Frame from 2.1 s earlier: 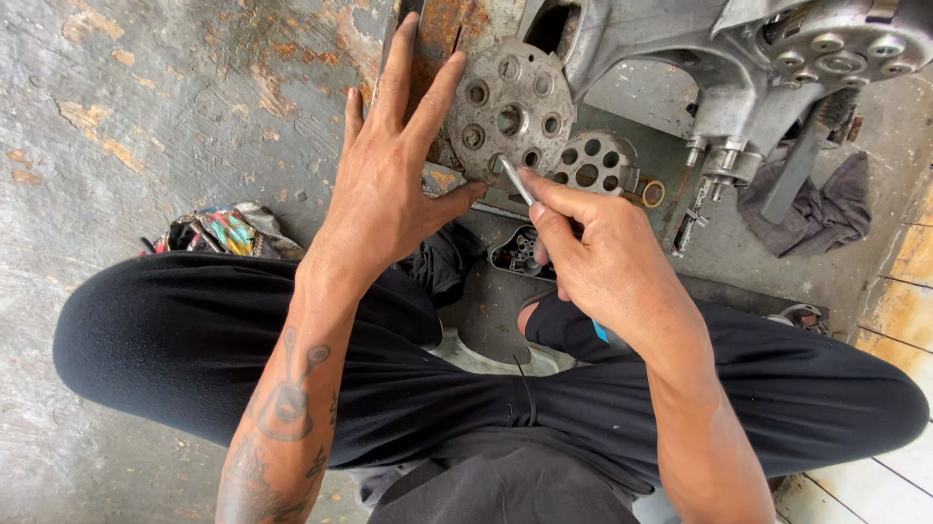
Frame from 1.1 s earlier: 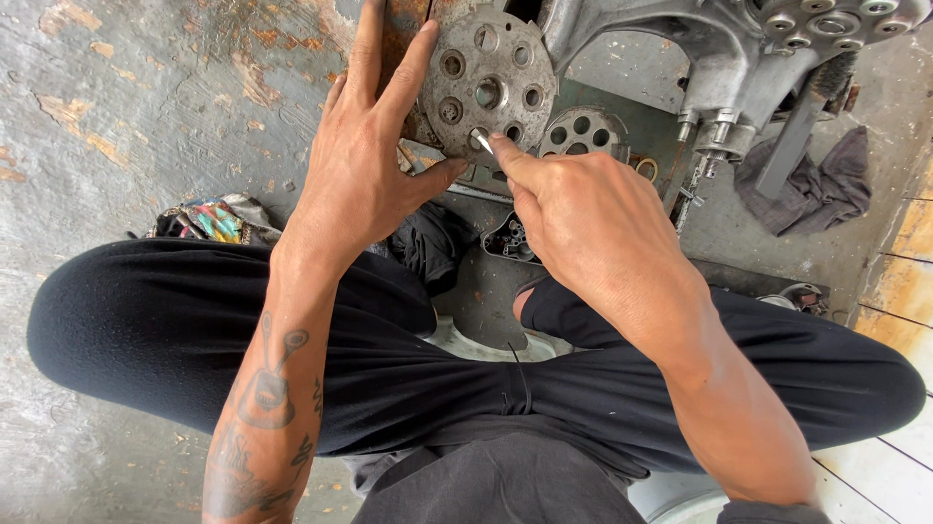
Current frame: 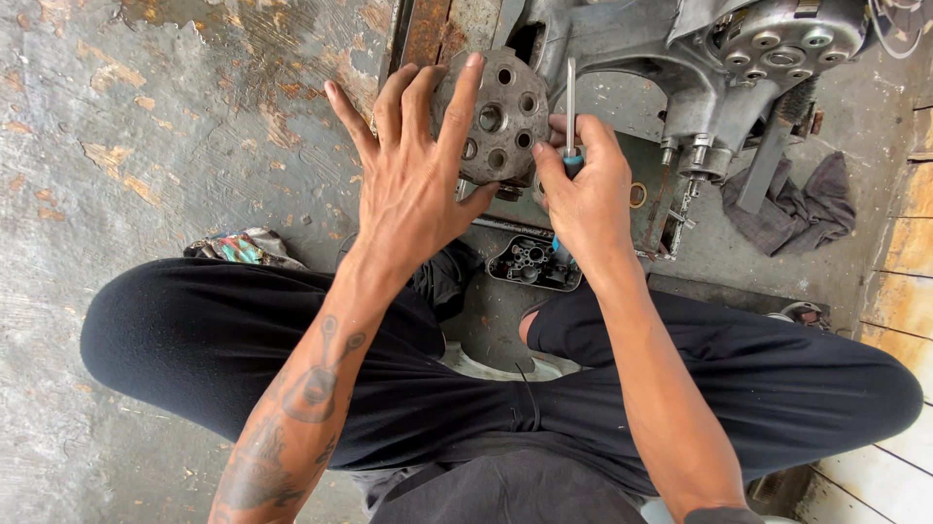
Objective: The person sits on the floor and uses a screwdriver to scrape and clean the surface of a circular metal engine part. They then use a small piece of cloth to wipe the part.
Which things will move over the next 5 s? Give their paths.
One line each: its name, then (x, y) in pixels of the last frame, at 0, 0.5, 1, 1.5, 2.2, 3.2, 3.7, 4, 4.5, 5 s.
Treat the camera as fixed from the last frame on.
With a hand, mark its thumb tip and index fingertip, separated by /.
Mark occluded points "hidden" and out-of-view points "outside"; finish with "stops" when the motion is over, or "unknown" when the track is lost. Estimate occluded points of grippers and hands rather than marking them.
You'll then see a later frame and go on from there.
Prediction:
blue-handled screwdriver: (570, 157) (570, 152) (569, 200) (548, 236) (554, 232) (555, 231) (573, 211) (565, 210) (567, 175) (567, 210)
left hand: (491, 189)/(472, 62) (502, 194)/(471, 71) (471, 201)/(452, 67) (467, 190)/(460, 88) (463, 193)/(459, 91) (466, 191)/(458, 93) (466, 189)/(460, 92) (465, 192)/(462, 87) (482, 196)/(471, 102) (486, 218)/(462, 79)
right hand: (539, 144)/(544, 133) (541, 139)/(548, 125) (556, 184)/(566, 128) (536, 203)/(529, 221) (542, 202)/(536, 220) (535, 195)/(538, 225) (545, 191)/(579, 226) (533, 191)/(538, 172) (537, 155)/(540, 142) (568, 179)/(569, 159)

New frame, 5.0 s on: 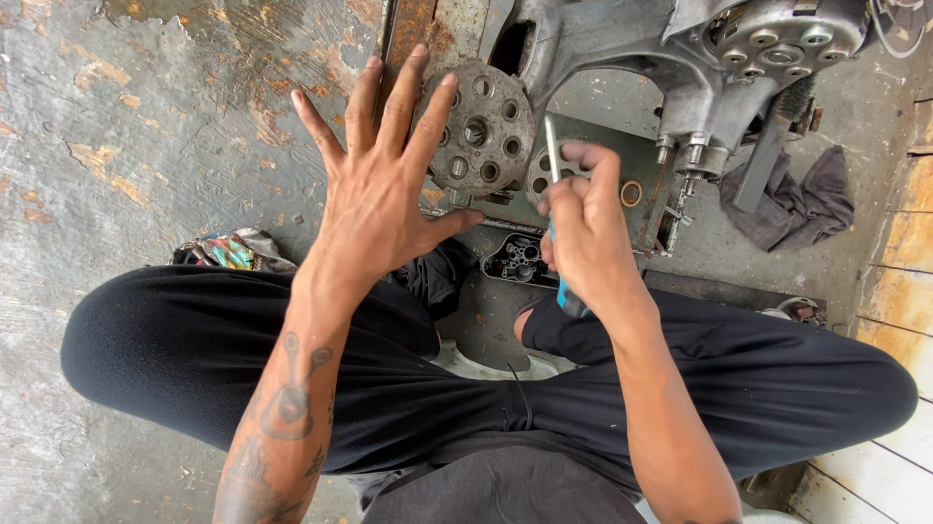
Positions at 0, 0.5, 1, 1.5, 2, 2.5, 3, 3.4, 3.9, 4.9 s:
blue-handled screwdriver: (560, 213) (555, 226) (563, 213) (566, 213) (556, 218) (556, 212) (553, 214) (552, 213) (557, 220) (567, 183)
left hand: (478, 222)/(451, 80) (459, 201)/(448, 94) (463, 199)/(448, 95) (459, 202)/(448, 100) (468, 195)/(448, 98) (465, 195)/(448, 100) (462, 201)/(447, 100) (466, 198)/(448, 98) (466, 199)/(455, 103) (482, 220)/(447, 87)
right hand: (561, 182)/(562, 161) (544, 197)/(532, 182) (542, 183)/(530, 187) (542, 174)/(532, 188) (538, 182)/(539, 191) (539, 181)/(546, 190) (536, 187)/(544, 191) (531, 187)/(542, 185) (542, 179)/(542, 186) (545, 163)/(575, 114)

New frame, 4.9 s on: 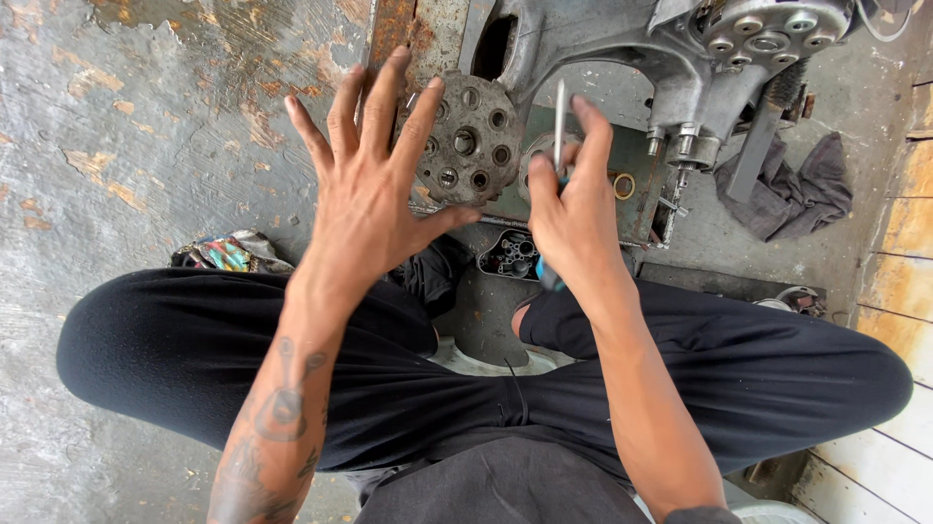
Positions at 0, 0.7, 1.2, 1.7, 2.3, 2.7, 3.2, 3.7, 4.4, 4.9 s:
blue-handled screwdriver: (557, 178) (526, 187) (524, 185) (537, 170) (535, 181) (531, 184) (531, 186) (534, 184) (515, 193) (527, 203)
left hand: (474, 217)/(433, 84) (446, 217)/(436, 103) (442, 212)/(435, 102) (436, 209)/(434, 97) (435, 209)/(429, 99) (439, 208)/(428, 98) (441, 205)/(429, 97) stops
right hand: (535, 158)/(564, 108) (519, 167)/(507, 130) (523, 166)/(503, 134) (526, 156)/(493, 127) (529, 154)/(502, 125) (518, 154)/(497, 121) (518, 157)/(494, 119) (519, 157)/(493, 122) (513, 153)/(499, 116) (514, 162)/(492, 122)

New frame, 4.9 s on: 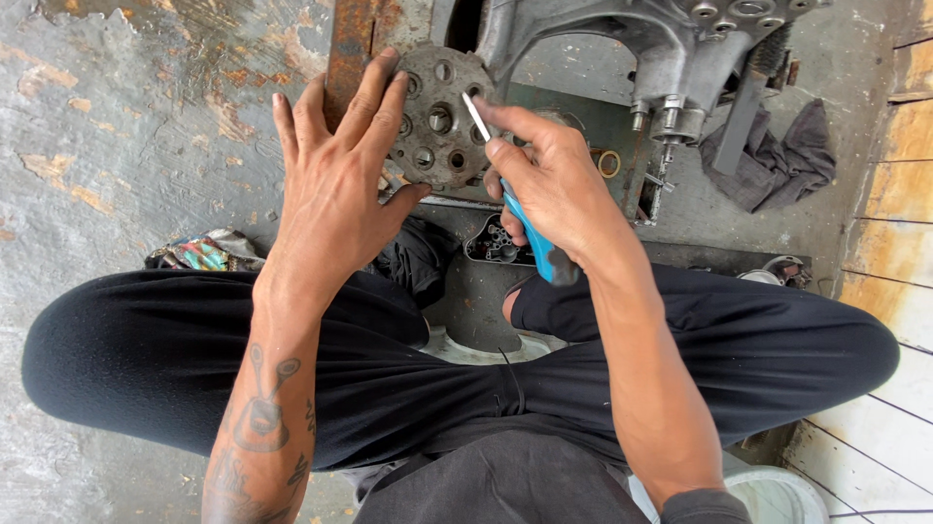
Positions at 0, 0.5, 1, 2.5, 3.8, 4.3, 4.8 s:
blue-handled screwdriver: (507, 188) (600, 183) (628, 196) (613, 179) stops
small dark gray piece of cloth: hidden hidden hidden (493, 133) (482, 167) (480, 177) (467, 178)
left hand: (423, 190)/(400, 79) (458, 185)/(433, 64) (474, 179)/(444, 74) (465, 153)/(458, 104) (460, 163)/(461, 159) (458, 185)/(463, 173) (459, 165)/(457, 158)
right hand: (493, 143)/(468, 102) (596, 185)/(623, 112) (620, 202)/(639, 185) (507, 143)/(499, 134) (498, 187)/(502, 153) (501, 187)/(494, 165) (475, 197)/(475, 167)

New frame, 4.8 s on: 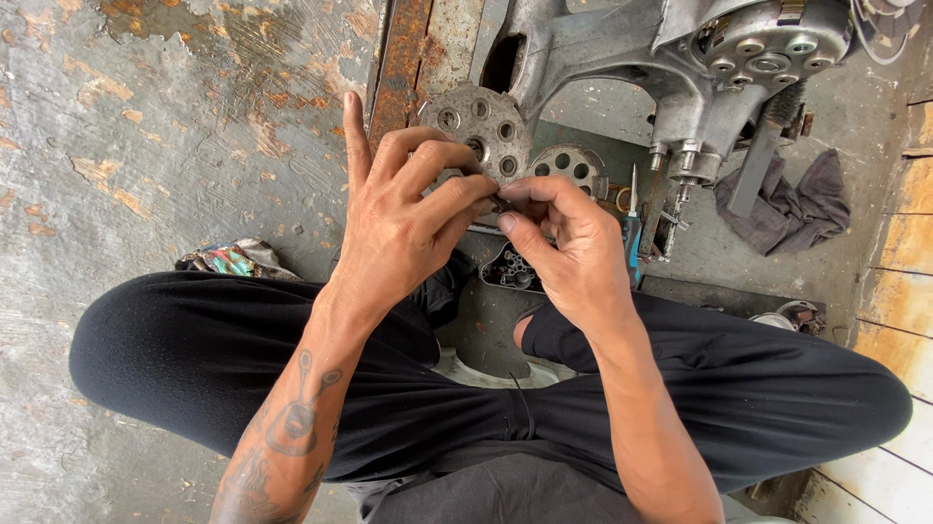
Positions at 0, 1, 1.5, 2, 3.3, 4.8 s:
small dark gray piece of cloth: (499, 202) (509, 130) (514, 133) (509, 129) (525, 129) (528, 135)
left hand: (492, 189)/(492, 183) (465, 157)/(447, 106) (466, 156)/(446, 105) (472, 147)/(448, 103) (465, 151)/(451, 105) (499, 221)/(458, 105)
right hand: (503, 220)/(505, 193) (514, 142)/(509, 133) (517, 152)/(515, 130) (510, 132)/(506, 131) (532, 131)/(517, 117) (530, 141)/(528, 138)

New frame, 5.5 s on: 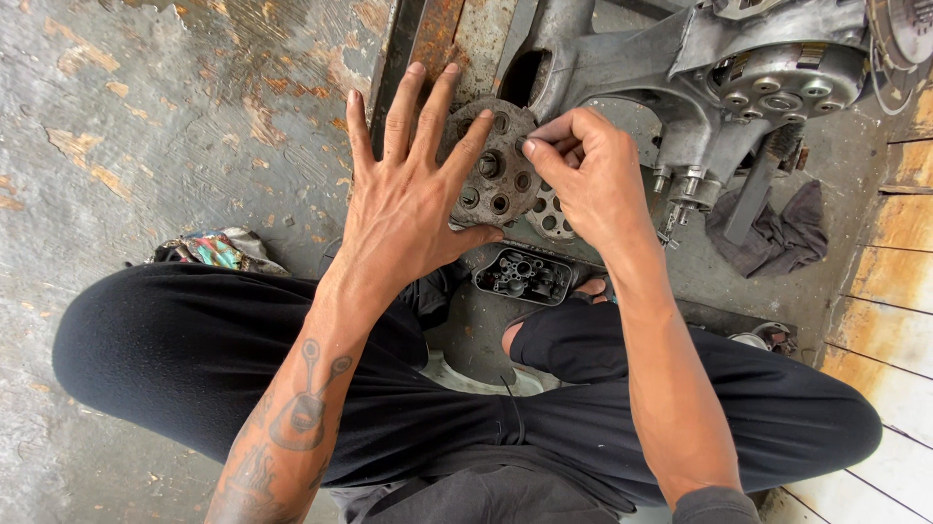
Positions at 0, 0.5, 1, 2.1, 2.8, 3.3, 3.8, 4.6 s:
small dark gray piece of cloth: (523, 144) (524, 146) (520, 145) (549, 181) (543, 179) (531, 173) stops
left hand: (492, 242)/(489, 114) (495, 242)/(491, 115) (492, 239)/(489, 115) (501, 236)/(502, 124) (476, 243)/(494, 123) (469, 247)/(495, 120) (463, 231)/(464, 109) (462, 236)/(467, 108)
right hand: (529, 144)/(531, 150) (523, 148)/(534, 156) (526, 147)/(528, 153) (553, 184)/(554, 187) (549, 182)/(547, 186) (537, 175)/(537, 180) (530, 168)/(531, 179) (530, 174)/(535, 182)

